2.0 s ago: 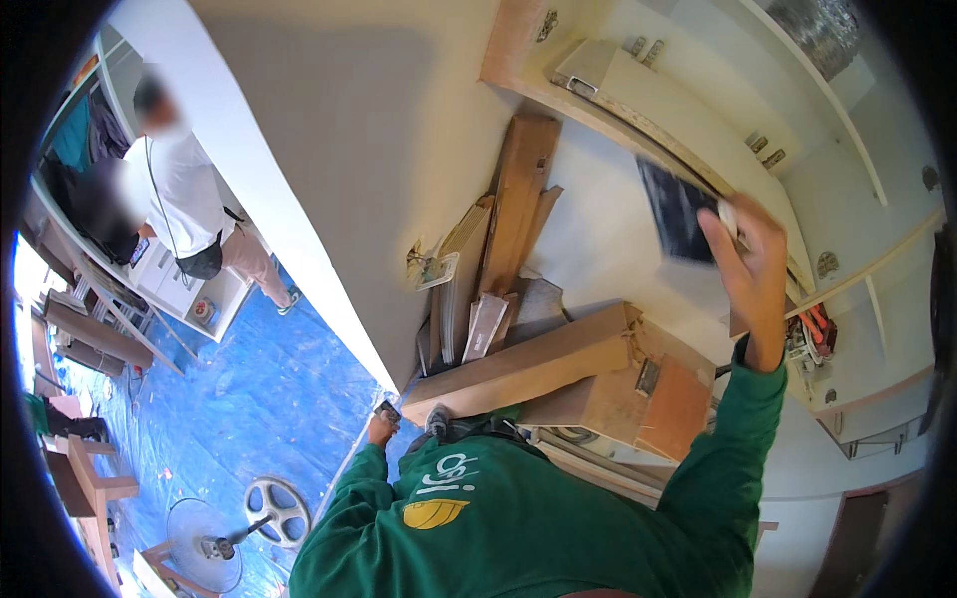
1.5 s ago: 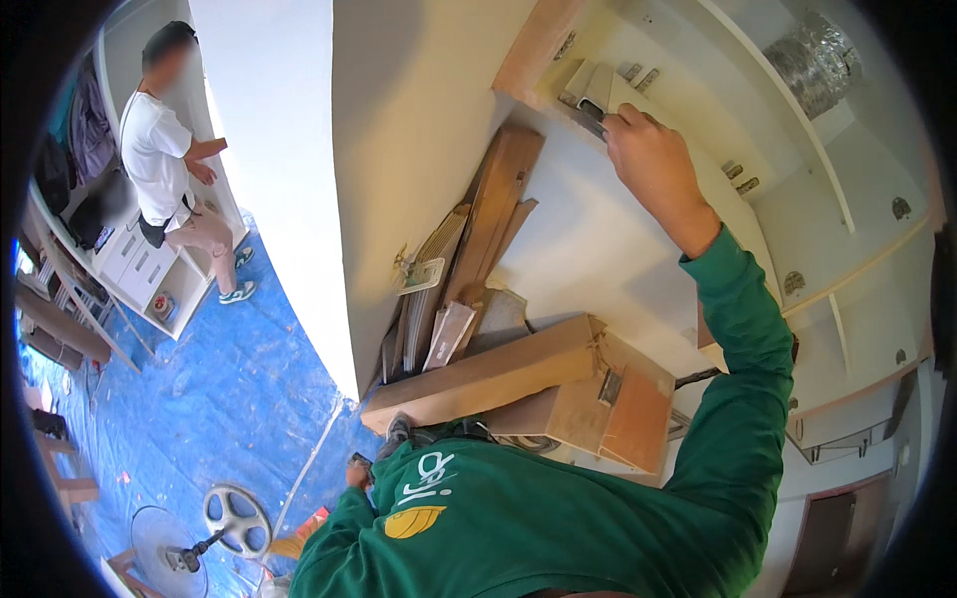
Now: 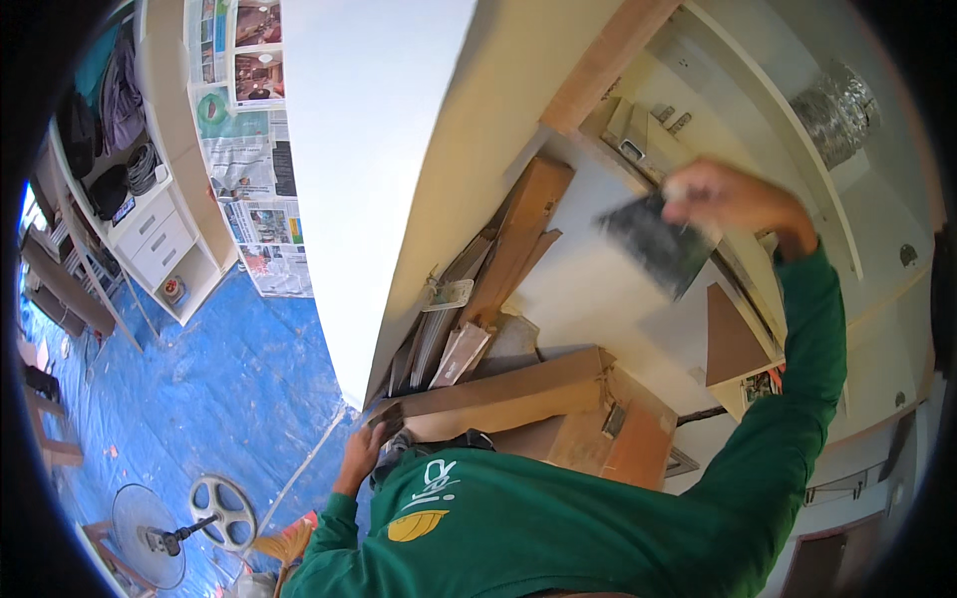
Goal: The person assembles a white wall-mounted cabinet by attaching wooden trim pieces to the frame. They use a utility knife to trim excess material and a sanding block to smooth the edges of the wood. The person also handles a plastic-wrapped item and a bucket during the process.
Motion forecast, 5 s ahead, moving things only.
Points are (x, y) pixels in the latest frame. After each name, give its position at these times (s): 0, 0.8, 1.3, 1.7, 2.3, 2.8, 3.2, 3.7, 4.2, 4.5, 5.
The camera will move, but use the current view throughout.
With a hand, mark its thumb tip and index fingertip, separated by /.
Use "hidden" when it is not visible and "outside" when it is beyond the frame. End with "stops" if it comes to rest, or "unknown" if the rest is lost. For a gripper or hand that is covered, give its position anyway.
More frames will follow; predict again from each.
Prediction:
wide dark putty scraper with wooden grip: (658, 241) (504, 361) (435, 362) (434, 360) (404, 393) (386, 442) (459, 410) (533, 390) (563, 435) (515, 455) (519, 442)
worn folded sandpaper: (386, 417) (470, 377) (418, 380) (412, 380) (406, 390) (424, 401) (414, 418) (462, 384) (491, 430) (457, 455) (468, 433)
left hand: (382, 425)/(378, 434) (452, 382)/(439, 405) (405, 384)/(398, 403) (402, 386)/(405, 394) (410, 398)/(397, 420) (421, 407)/(409, 421) (404, 414)/(389, 431) (458, 385)/(440, 396) (488, 430)/(472, 435) (454, 452)/(436, 469) (471, 432)/(448, 435)
right hand: (665, 209)/(667, 204) (603, 158)/(621, 120) (586, 144)/(600, 117) (612, 164)/(595, 129) (592, 180)/(579, 129) (612, 174)/(612, 128) (568, 342)/(568, 316) (753, 374)/(772, 363) (741, 349)/(762, 337) (674, 404)/(667, 412) (470, 501)/(469, 502)

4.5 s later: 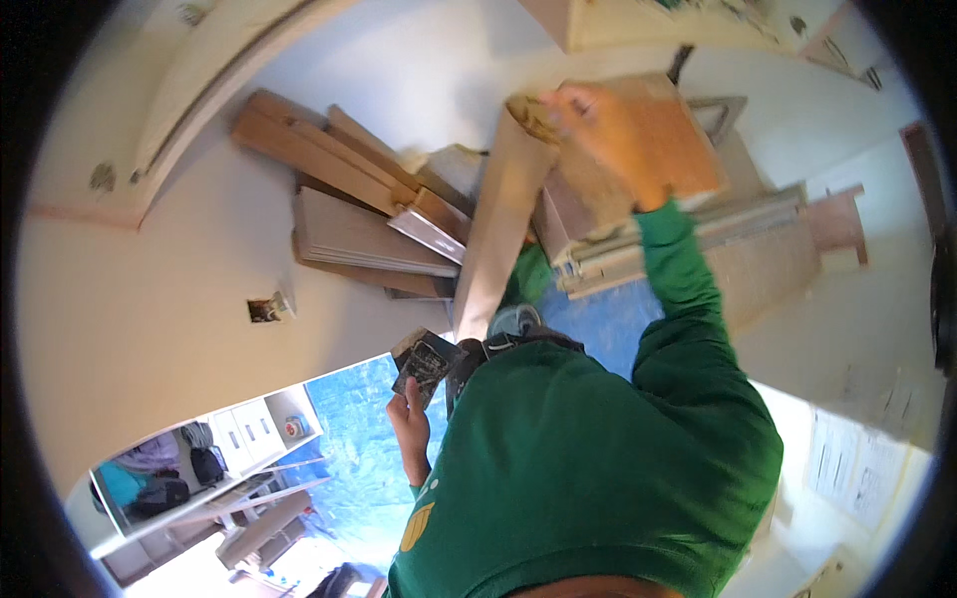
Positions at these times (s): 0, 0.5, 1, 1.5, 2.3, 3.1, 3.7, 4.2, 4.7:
wide dark putty scraper with wooden grip: (428, 350) (438, 319) (494, 386) (519, 396) (548, 357) (594, 181) stops
worn folded sandpaper: (420, 372) (423, 339) (491, 398) (508, 410) (501, 443) (468, 374) (492, 342) (468, 373) (409, 214)
left hand: (409, 378)/(420, 397) (417, 340)/(409, 358) (479, 401)/(487, 397) (492, 419)/(501, 433) (494, 450)/(508, 456) (464, 381)/(477, 382) (497, 351)/(488, 351) (470, 380)/(465, 376) (385, 309)/(375, 304)
right hand: (547, 114)/(559, 125) (542, 341)/(555, 333) (550, 347)/(556, 336) (526, 378)/(522, 381) (562, 354)/(554, 340) (598, 188)/(616, 182) (481, 336)/(469, 330) (472, 362)/(454, 356) (419, 198)/(399, 200)

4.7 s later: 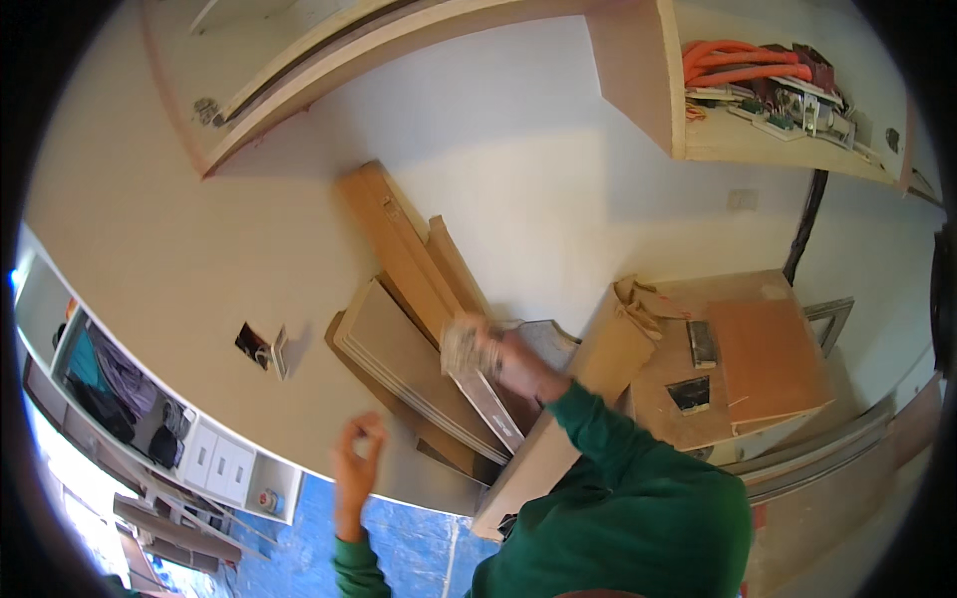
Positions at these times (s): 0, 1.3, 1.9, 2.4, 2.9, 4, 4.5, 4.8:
worn folded sandpaper: (467, 350) hidden (535, 26) (557, 13) (565, 10) (579, 1) (510, 99) (469, 199)
left hand: (385, 433)/(378, 421) (364, 27)/(331, 23) (350, 42)/(321, 35) (357, 38)/(324, 36) (359, 37)/(329, 28) (362, 38)/(327, 29) (363, 49)/(326, 22) (357, 206)/(306, 146)
right hand: (484, 336)/(464, 331) (590, 8)/outside (556, 14)/(560, 6) (575, 20)/(575, 7) (582, 16)/(581, 4) (531, 21)/(579, 2) (528, 106)/(520, 97) (492, 194)/(479, 191)

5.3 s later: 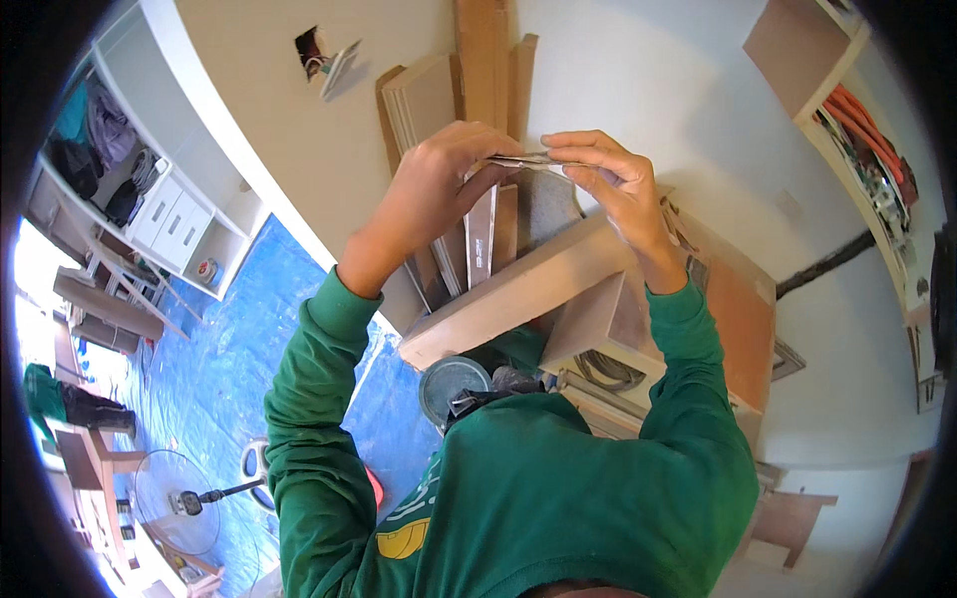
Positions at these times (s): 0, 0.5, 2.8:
worn folded sandpaper: (532, 160) (602, 175) (826, 34)
left hand: (499, 177)/(519, 143) (566, 156)/(599, 145) unknown
right hand: (568, 172)/(557, 134) (625, 170)/(590, 177) (830, 30)/(826, 20)

